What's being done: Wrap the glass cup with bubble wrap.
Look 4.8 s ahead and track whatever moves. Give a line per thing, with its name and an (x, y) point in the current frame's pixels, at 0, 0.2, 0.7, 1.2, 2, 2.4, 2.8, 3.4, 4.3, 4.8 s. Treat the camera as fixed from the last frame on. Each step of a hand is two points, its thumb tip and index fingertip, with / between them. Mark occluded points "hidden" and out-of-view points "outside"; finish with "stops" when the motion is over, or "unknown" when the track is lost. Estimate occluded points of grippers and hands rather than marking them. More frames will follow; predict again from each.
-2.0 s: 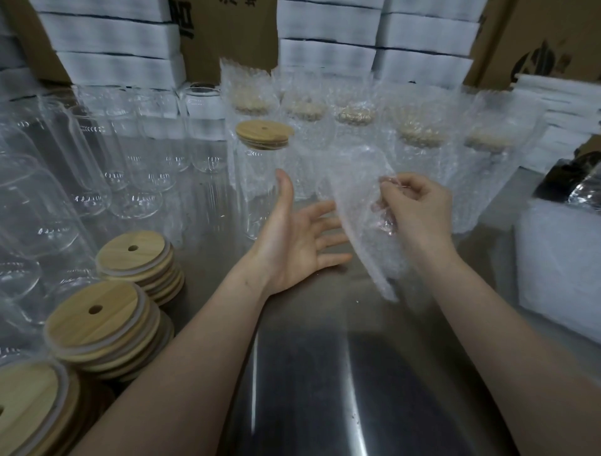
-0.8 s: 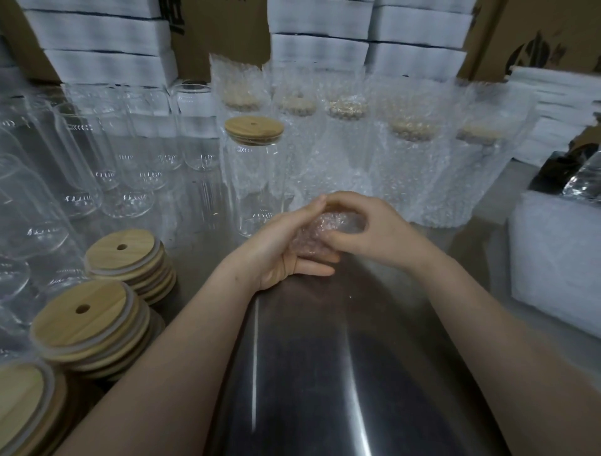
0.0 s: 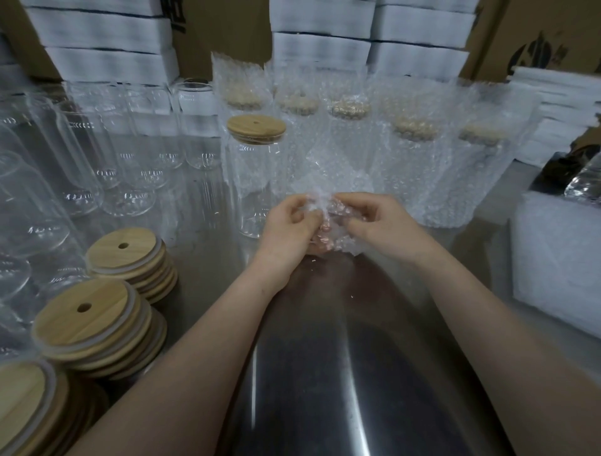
bubble wrap bag: (329, 202) (333, 203) (342, 196) (345, 219) (342, 225) (334, 242) (346, 233) (337, 220) (327, 211) (330, 204)
glass cup with wooden lid: (258, 176) (258, 176) (258, 176) (258, 176) (258, 176) (265, 161) (359, 149) (374, 153) stops
left hand: (319, 214)/(321, 204) (335, 217)/(315, 192) (312, 215)/(308, 235) (321, 209)/(334, 180) (310, 198)/(324, 207) (305, 214)/(320, 226) (296, 197)/(313, 212) (312, 200)/(311, 186) (300, 189)/(288, 175) (345, 231)/(283, 176)
right hand: (345, 222)/(328, 195) (337, 202)/(324, 204) (385, 174)/(370, 160) (344, 193)/(336, 192) (263, 147)/(304, 85) (243, 166)/(277, 101) (371, 110)/(364, 107) (378, 123)/(420, 105) (356, 136)/(416, 103) (367, 134)/(423, 112)

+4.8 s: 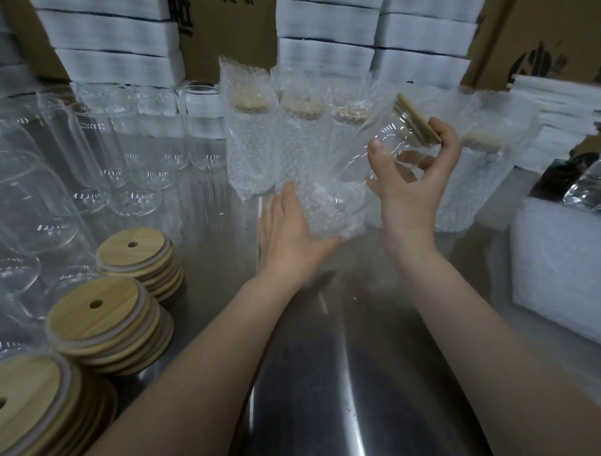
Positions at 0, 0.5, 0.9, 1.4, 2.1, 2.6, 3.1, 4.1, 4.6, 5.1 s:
bubble wrap bag: (333, 207) (330, 194) (320, 199) (335, 194) (324, 201) (316, 206) (320, 199) (329, 194) (327, 191) (325, 197)
glass cup with wooden lid: (376, 158) (358, 152) (337, 162) (371, 148) (342, 169) (324, 185) (321, 190) (324, 197) (327, 197) (326, 205)
left hand: (348, 234)/(288, 179) (352, 211)/(295, 157) (347, 200)/(285, 147) (361, 228)/(297, 160) (359, 207)/(305, 173) (348, 201)/(300, 174) (342, 212)/(296, 163) (336, 192)/(313, 165) (306, 164)/(300, 161) (299, 152)/(299, 144)
right hand: (372, 139)/(427, 119) (348, 146)/(403, 110) (318, 169)/(362, 119) (360, 136)/(423, 96) (324, 164)/(368, 118) (316, 177)/(341, 122) (357, 178)/(360, 130) (395, 136)/(407, 110) (367, 146)/(356, 141) (374, 144)/(373, 138)

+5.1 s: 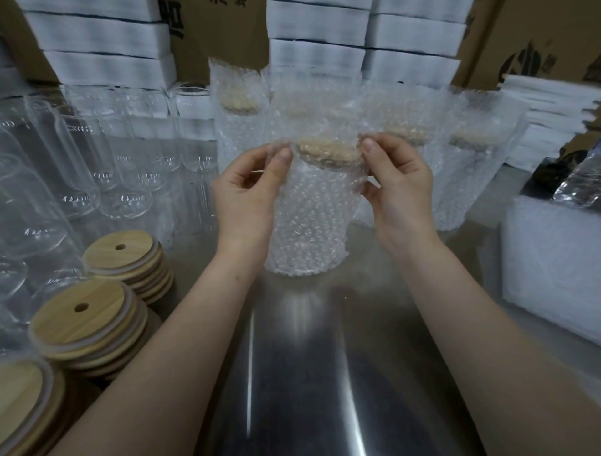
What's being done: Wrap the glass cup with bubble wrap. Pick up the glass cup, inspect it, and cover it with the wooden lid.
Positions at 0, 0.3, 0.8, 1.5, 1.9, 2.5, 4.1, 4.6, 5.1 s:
bubble wrap bag: (315, 197) (306, 198) (304, 201) (302, 207) (313, 201) (344, 173) (347, 164) stops
glass cup with wooden lid: (315, 205) (306, 207) (304, 206) (302, 204) (313, 199) (345, 173) (345, 166) stops
left hand: (287, 152)/(287, 144) (281, 144)/(268, 133) (267, 152)/(272, 137) (283, 166)/(273, 148) (310, 150)/(309, 164) (333, 141)/(326, 147) unknown
right hand: (362, 144)/(361, 138) (356, 150)/(360, 143) (351, 160)/(350, 147) (316, 149)/(318, 156) (307, 178)/(327, 150) (331, 156)/(380, 131) unknown

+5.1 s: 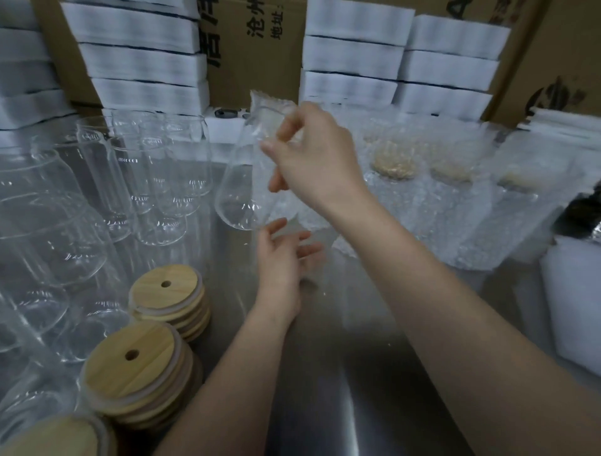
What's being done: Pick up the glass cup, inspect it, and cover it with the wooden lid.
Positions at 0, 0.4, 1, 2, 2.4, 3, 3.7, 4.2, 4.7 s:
clear glass cup without lid: (255, 169) (357, 221) (369, 226) (331, 248) (346, 248) (348, 247) (368, 250) (367, 256) (377, 252)
left hand: (295, 229)/(288, 217) (299, 198)/(340, 212) (354, 231)/(355, 212) (334, 213)/(317, 218) (332, 206)/(337, 217) (364, 225)/(322, 195) (382, 221)/(342, 193) (368, 230)/(346, 213) (410, 233)/(352, 192)
right hand: (261, 137)/(278, 138) (401, 191)/(411, 190) (406, 215)/(366, 211) (358, 213)/(333, 210) (385, 211)/(344, 209) (384, 210)/(355, 198) (402, 210)/(362, 206) (405, 209)/(357, 210) (415, 208)/(374, 210)

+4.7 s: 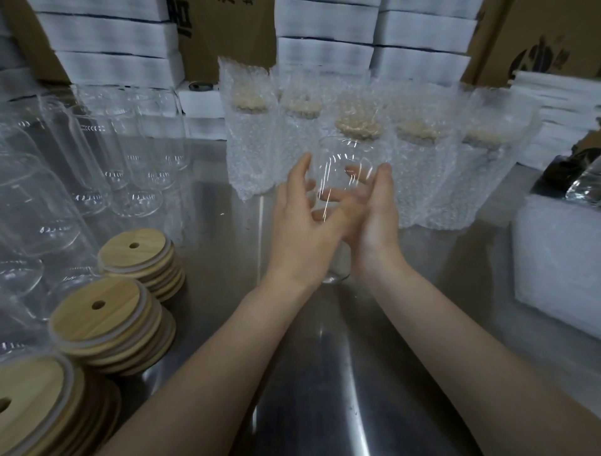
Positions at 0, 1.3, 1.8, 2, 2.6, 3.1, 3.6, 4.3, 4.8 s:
clear glass cup without lid: (340, 209) (339, 218) (325, 225) (328, 228) (320, 196) (315, 185) (318, 191) (319, 200) (310, 190)
left hand: (363, 184)/(315, 152) (353, 194)/(320, 167) (325, 189)/(328, 183) (324, 188)/(334, 194) (346, 204)/(300, 159) (344, 217)/(288, 154) (348, 226)/(295, 159) (344, 225)/(312, 161) (330, 214)/(285, 152)
right hand: (378, 165)/(339, 170) (378, 165)/(337, 175) (368, 170)/(336, 188) (371, 173)/(340, 193) (361, 157)/(321, 150) (349, 164)/(320, 149) (352, 163)/(325, 160) (340, 166)/(340, 170) (313, 206)/(312, 154)

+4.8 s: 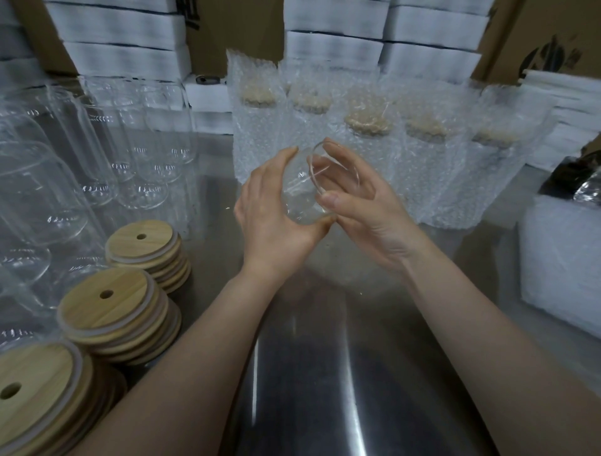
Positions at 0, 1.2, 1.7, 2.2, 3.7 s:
clear glass cup without lid: (317, 184) (330, 203) (297, 171) (267, 178) (281, 198)
left hand: (338, 209)/(293, 146) (344, 227)/(325, 159) (336, 190)/(271, 151) (236, 148)/(268, 168) (242, 161)/(302, 175)
right hand: (321, 200)/(321, 148) (357, 163)/(355, 173) (361, 143)/(337, 142) (301, 216)/(309, 168) (294, 231)/(296, 165)

